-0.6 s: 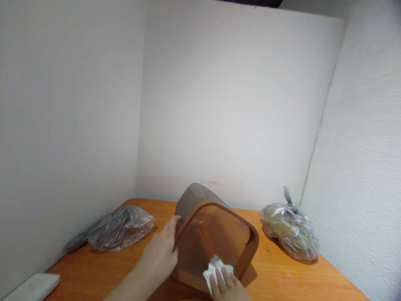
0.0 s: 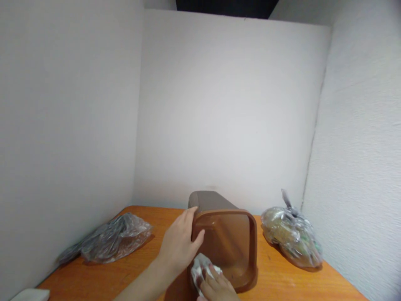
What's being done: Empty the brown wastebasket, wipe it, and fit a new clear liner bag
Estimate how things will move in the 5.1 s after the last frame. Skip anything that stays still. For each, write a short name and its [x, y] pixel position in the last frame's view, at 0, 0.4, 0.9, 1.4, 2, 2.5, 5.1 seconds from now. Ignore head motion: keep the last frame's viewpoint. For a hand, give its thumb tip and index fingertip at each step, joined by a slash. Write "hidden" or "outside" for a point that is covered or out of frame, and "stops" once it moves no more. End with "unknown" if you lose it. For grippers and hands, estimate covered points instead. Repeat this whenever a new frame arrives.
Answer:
brown translucent wastebasket: [221, 238] [219, 236] [219, 236] [222, 238] [227, 243] [229, 240] [219, 241]
white wiping tissue: [203, 269] [200, 246] [214, 231] [219, 266] [205, 269] [207, 235] [229, 263]
left hand: [199, 230]/[195, 212] [190, 257]/[195, 235] [187, 261]/[188, 228] [186, 250]/[192, 225] [203, 232]/[209, 219] [195, 240]/[209, 215] [210, 221]/[211, 210]
right hand: outside/[195, 280] [199, 263]/[193, 263] [210, 277]/[208, 262] [223, 293]/[213, 269] [207, 298]/[202, 288] [203, 248]/[199, 238] [243, 295]/[225, 270]

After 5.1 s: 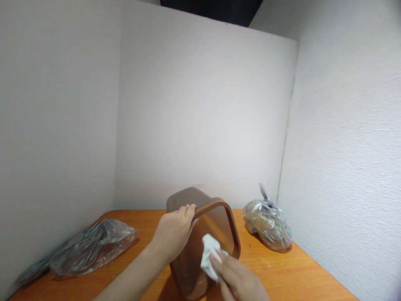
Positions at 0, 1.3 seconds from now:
brown translucent wastebasket: [202, 236] [196, 220]
white wiping tissue: [211, 255] [227, 212]
left hand: [193, 218]/[195, 208] [169, 209]/[166, 208]
right hand: [223, 283]/[206, 262] [229, 217]/[229, 213]

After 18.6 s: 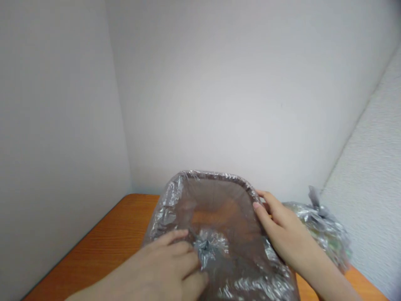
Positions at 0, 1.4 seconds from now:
brown translucent wastebasket: [218, 238] [211, 233]
clear plastic liner bag: [216, 242] [210, 221]
right hand: [254, 201]/[248, 195] [213, 242]/[251, 255]

